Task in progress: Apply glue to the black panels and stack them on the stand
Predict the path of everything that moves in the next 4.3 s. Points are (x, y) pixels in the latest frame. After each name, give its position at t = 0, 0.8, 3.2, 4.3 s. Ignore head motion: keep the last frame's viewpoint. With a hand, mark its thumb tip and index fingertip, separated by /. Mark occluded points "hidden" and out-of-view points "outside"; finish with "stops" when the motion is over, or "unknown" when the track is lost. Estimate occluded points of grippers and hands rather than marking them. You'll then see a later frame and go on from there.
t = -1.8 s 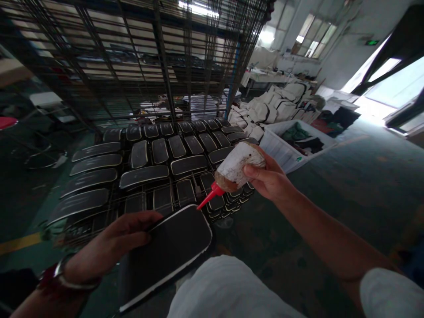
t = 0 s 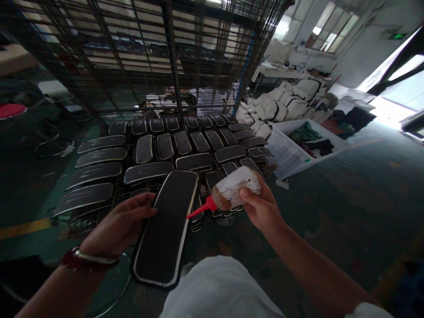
glue bottle with red nozzle: (233, 190) (227, 211) (214, 217) (245, 173)
black panel with white edging: (167, 228) (160, 214) (182, 211) (164, 239)
left hand: (164, 213)/(162, 201) (150, 204)/(149, 193) unknown
right hand: (239, 191)/(241, 173) (235, 220)/(233, 186) (228, 207)/(215, 204) (253, 176)/(252, 151)

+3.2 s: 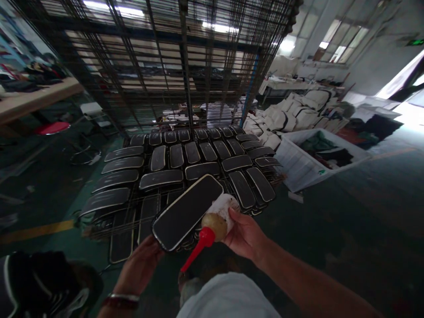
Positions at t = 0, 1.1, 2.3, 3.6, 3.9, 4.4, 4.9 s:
glue bottle with red nozzle: (217, 220) (244, 179) (245, 189) (232, 237) (232, 221) (227, 189) (225, 200)
black panel with white edging: (188, 212) (172, 238) (177, 234) (177, 223) (177, 222) (188, 222) (187, 223)
right hand: (229, 211)/(219, 208) (250, 181)/(251, 159) (251, 190)/(256, 177) (239, 253)/(242, 209) (239, 233)/(244, 198) (231, 189)/(236, 180) (227, 208)/(233, 183)

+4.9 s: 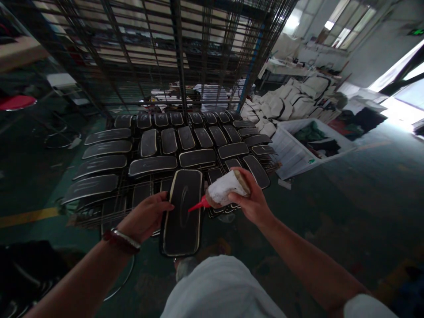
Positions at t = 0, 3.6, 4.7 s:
glue bottle with red nozzle: (225, 189) (209, 192) (207, 165)
black panel with white edging: (183, 212) (213, 176) (213, 176)
right hand: (227, 197)/(233, 171) (212, 195)/(208, 186) (209, 167)/(215, 145)

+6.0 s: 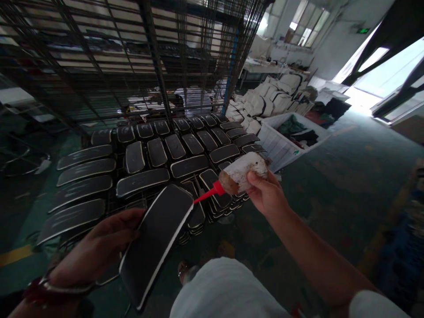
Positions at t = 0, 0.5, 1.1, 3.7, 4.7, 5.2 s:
glue bottle with red nozzle: (240, 173) (238, 181) (225, 210) hidden (226, 210) (242, 190)
black panel with white edging: (156, 244) (158, 248) (153, 250) hidden (195, 206) (183, 218)
right hand: (247, 173)/(248, 162) (244, 180)/(247, 169) (232, 214)/(236, 188) unknown

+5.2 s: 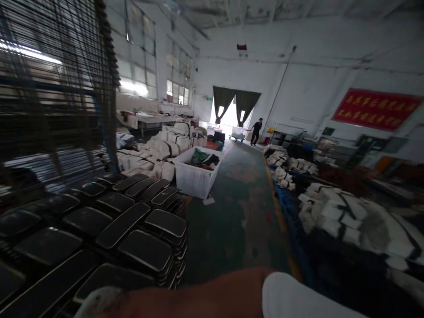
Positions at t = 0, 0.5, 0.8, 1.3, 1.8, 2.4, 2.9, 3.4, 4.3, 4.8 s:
glue bottle with red nozzle: outside (117, 268) (102, 289) (109, 285) outside outside outside outside outside (159, 278)

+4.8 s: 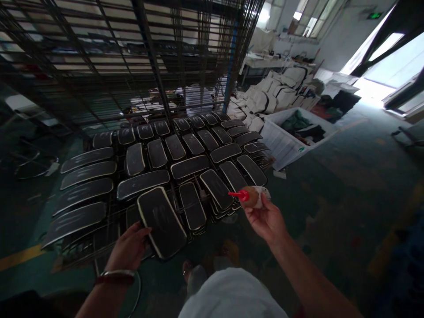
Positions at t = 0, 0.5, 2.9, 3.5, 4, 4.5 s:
glue bottle with red nozzle: (253, 197) (272, 205) (162, 231) (158, 232) (177, 200) (187, 199)
black panel with white edging: (162, 222) (190, 202) (190, 206) stops
left hand: (157, 229)/(154, 220) (187, 194)/(186, 196) outside unknown
right hand: (257, 194)/(255, 193) (277, 203)/(273, 201) (161, 236)/(162, 223) (155, 232)/(167, 218) (181, 197)/(190, 185) (188, 201)/(193, 175)

